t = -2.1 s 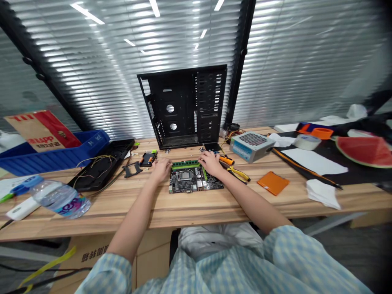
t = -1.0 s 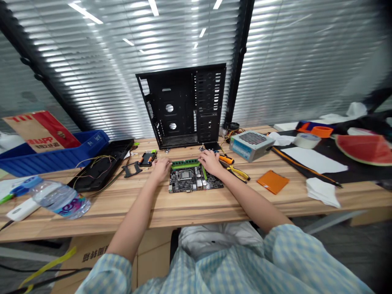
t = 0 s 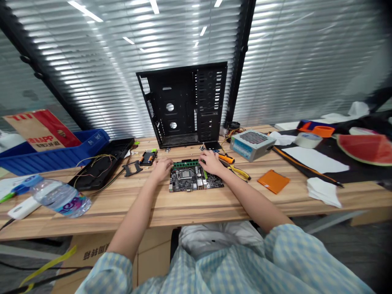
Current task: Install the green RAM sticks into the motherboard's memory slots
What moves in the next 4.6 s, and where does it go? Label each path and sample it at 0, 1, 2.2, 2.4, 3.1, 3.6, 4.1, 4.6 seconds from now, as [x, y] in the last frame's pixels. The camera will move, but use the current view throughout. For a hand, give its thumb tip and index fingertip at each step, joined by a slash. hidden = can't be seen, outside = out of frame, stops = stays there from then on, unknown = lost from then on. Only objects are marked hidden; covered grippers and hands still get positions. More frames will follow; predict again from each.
left hand: [172, 165]/[173, 166] [173, 163]/[174, 164] [174, 169]/[174, 169] [173, 169]/[174, 169] [173, 169]/[175, 169] [172, 170]/[176, 158] stops
right hand: [200, 161]/[200, 162] [201, 161]/[201, 162] [201, 169]/[203, 169] stops

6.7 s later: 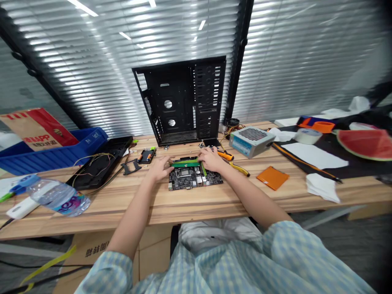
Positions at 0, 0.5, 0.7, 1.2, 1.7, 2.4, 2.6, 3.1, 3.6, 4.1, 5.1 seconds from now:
right hand: [203, 161]/[198, 163] [203, 161]/[198, 163] [203, 160]/[198, 163] [200, 156]/[198, 158] [196, 164]/[199, 162] [201, 161]/[200, 163] [202, 162]/[201, 163] [202, 162]/[202, 162] [198, 168]/[201, 166] [198, 164]/[200, 165] [202, 162]/[200, 164]

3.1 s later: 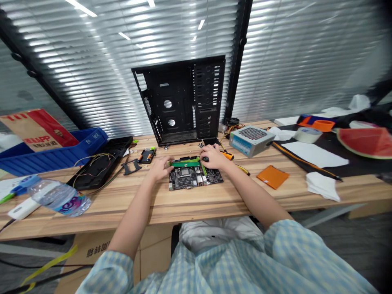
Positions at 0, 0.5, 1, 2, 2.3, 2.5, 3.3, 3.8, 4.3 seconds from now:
left hand: [173, 167]/[174, 161] [173, 167]/[175, 161] [173, 165]/[175, 161] [172, 167]/[174, 160] [172, 168]/[174, 160] [172, 167]/[174, 160] [172, 166]/[174, 164] [173, 161]/[173, 163] [171, 159]/[171, 162]

